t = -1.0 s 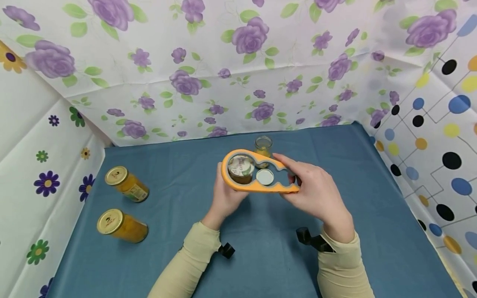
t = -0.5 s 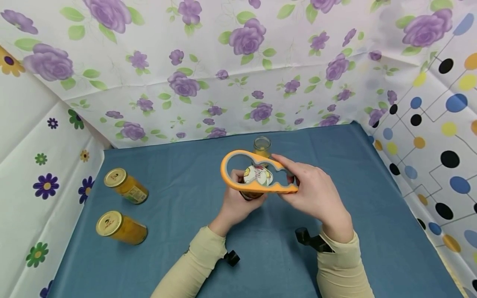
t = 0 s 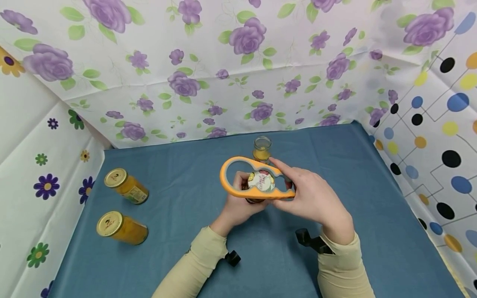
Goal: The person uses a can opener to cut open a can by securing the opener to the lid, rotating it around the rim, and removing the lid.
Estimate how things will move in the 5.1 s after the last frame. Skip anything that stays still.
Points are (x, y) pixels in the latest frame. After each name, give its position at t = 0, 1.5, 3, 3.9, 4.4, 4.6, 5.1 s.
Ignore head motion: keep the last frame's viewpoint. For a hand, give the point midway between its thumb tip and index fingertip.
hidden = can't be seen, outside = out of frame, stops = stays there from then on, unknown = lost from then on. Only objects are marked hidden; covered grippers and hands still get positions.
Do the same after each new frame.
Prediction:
orange and grey jar opener: (258, 179) (257, 179) (252, 173) (252, 176) (251, 179) (249, 182) (249, 183)
white printed jar lid: (261, 181) (264, 181) (253, 172) (252, 176) (251, 180) (250, 183) (251, 184)

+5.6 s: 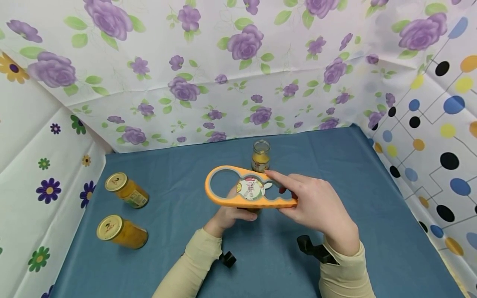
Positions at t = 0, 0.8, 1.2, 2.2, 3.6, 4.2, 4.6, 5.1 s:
orange and grey jar opener: (249, 187) (248, 189) (248, 191) (252, 182) (270, 158) stops
small jar of brown puree: (250, 207) (250, 209) (250, 211) (248, 205) (229, 167) (231, 158) stops
white printed jar lid: (250, 189) (251, 190) (251, 192) (255, 183) (271, 159) stops
left hand: (257, 198) (258, 200) (257, 201) (254, 199) (233, 168) (234, 159) stops
right hand: (270, 188) (270, 188) (270, 189) (274, 183) (286, 167) stops

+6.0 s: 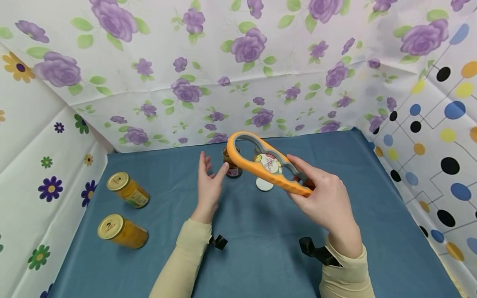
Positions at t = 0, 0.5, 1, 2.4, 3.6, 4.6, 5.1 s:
orange and grey jar opener: (268, 162) (264, 165) (254, 177) (253, 182) (253, 184) stops
white printed jar lid: (269, 163) (265, 166) (255, 178) (255, 184) (255, 185) stops
left hand: (213, 157) (226, 159) (242, 168) (247, 173) (251, 175) stops
right hand: (283, 172) (280, 174) (273, 180) (274, 182) (275, 181) (272, 185) (272, 186)

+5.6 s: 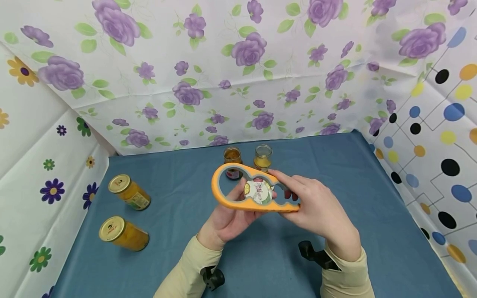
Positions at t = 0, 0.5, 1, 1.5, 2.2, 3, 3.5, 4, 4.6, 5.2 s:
orange and grey jar opener: (256, 189) (253, 193) (253, 199) (252, 202) (249, 211) (247, 210) (255, 205) (270, 178) (274, 169) (274, 170)
white printed jar lid: (258, 191) (257, 196) (258, 200) (258, 203) (257, 210) (253, 210) (257, 203) (243, 177) (237, 173) (238, 183)
left hand: (252, 177) (251, 181) (253, 186) (255, 190) (250, 201) (252, 203) (258, 196) (242, 175) (237, 172) (241, 181)
right hand: (271, 190) (270, 190) (272, 191) (270, 193) (273, 191) (271, 191) (278, 181) (292, 170) stops

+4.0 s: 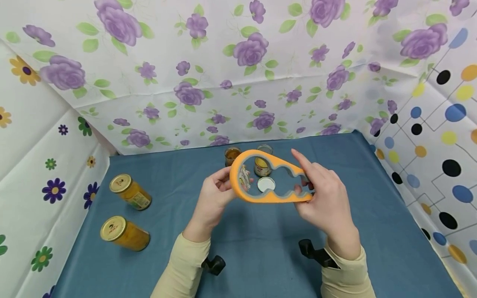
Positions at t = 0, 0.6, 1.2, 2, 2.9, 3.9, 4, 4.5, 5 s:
orange and grey jar opener: (271, 178) (276, 169) (275, 170) (275, 169) (273, 170) (272, 171) (272, 171) (271, 171) (268, 172)
white printed jar lid: (244, 177) (238, 173) (239, 183) (240, 188) stops
left hand: (243, 175) (239, 172) (242, 181) (242, 187) (240, 189) (239, 189) (239, 189) (240, 189) (229, 183)

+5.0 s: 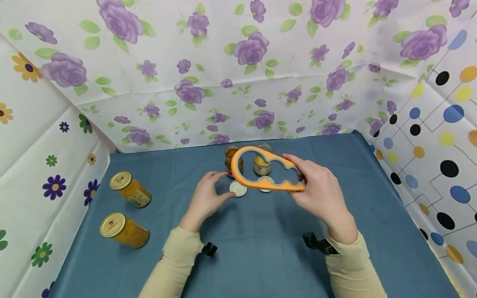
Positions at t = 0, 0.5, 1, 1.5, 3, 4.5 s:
orange and grey jar opener: (268, 171) (276, 186) (275, 191) (278, 191) (277, 198) (224, 191)
orange-filled jar with gold lid: (125, 230) (125, 230) (125, 230) (124, 230) (124, 230) (225, 205)
left hand: (229, 182) (153, 189) (111, 209) (136, 212) (137, 216) (236, 200)
right hand: (284, 170) (288, 182) (286, 189) (286, 192) (288, 195) (241, 184)

